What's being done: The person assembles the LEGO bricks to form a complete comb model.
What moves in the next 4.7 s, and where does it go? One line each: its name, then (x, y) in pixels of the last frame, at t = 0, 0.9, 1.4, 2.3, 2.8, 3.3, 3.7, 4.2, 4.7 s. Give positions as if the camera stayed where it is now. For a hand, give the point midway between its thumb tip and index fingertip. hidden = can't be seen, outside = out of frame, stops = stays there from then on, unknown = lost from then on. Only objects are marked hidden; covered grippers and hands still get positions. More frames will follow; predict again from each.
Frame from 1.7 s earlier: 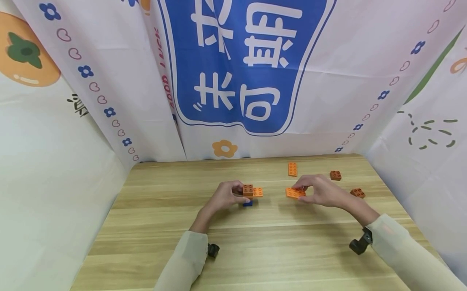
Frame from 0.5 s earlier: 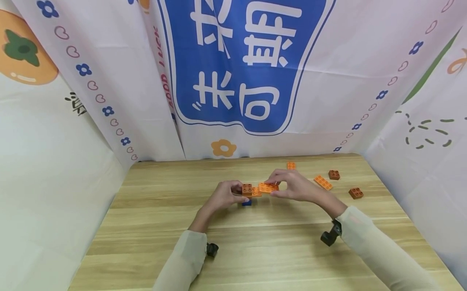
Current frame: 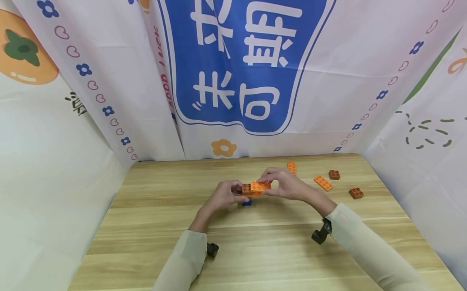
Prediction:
right hand: (253, 188) (245, 188) (243, 188) (241, 187) (241, 186) (241, 187) (241, 187) (248, 188) (259, 189)

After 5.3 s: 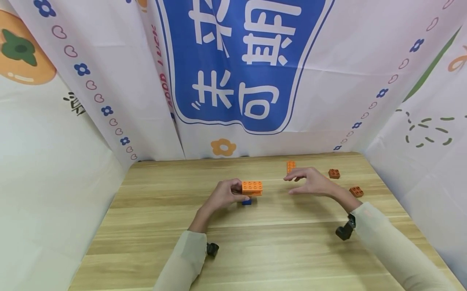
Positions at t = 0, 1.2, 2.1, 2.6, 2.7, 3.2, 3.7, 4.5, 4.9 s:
brown 2x2 LEGO brick: (356, 192) (356, 192) (356, 192) (355, 191) (355, 191) (354, 192) (353, 192) (338, 190) (328, 189)
right hand: (279, 187) (319, 185) (341, 191) (344, 193) (344, 193) (346, 195) (343, 193) (328, 191) (319, 190)

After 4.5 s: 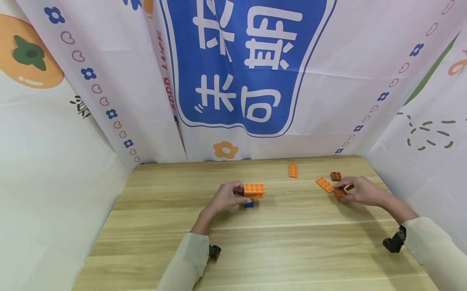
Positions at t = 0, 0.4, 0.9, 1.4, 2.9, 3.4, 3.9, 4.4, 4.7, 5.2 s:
brown 2x2 LEGO brick: (340, 192) (330, 191) (320, 192) (309, 190) (275, 189) (263, 186) (255, 184) (251, 184) stops
right hand: (330, 193) (321, 193) (311, 193) (299, 192) (265, 190) (253, 188) (245, 186) (241, 185) stops

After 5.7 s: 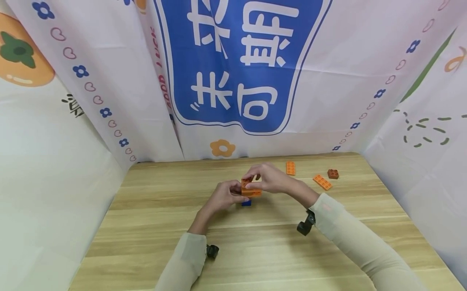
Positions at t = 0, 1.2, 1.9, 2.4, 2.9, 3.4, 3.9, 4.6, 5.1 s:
right hand: (237, 184) (237, 184) (253, 180) (267, 177) (278, 174) (282, 170) (281, 170) stops

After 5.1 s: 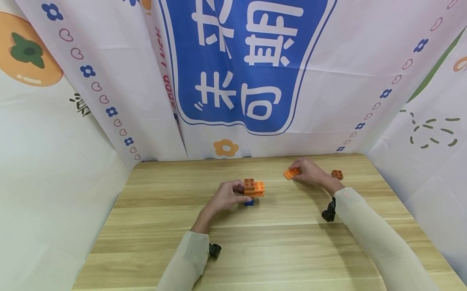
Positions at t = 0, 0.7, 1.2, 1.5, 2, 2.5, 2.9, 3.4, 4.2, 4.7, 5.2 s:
orange 2x4 LEGO plate: (293, 173) (290, 175) (287, 176) (286, 175) (282, 171) (275, 171) (269, 173) (261, 177) (255, 180) stops
right hand: (284, 174) (282, 177) (278, 178) (276, 176) (272, 173) (265, 173) (259, 176) (252, 179) (246, 183) stops

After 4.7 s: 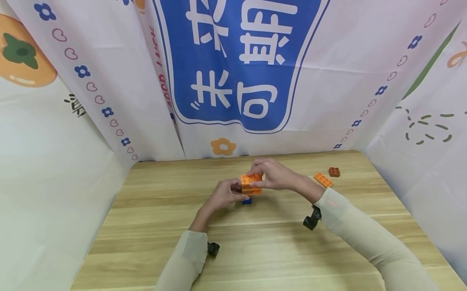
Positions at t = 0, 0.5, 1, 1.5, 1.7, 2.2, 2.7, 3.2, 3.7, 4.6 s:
right hand: (242, 181) (242, 181) (242, 181) (241, 180) (242, 178) (253, 176) (268, 175) (282, 174) (297, 174) (317, 174)

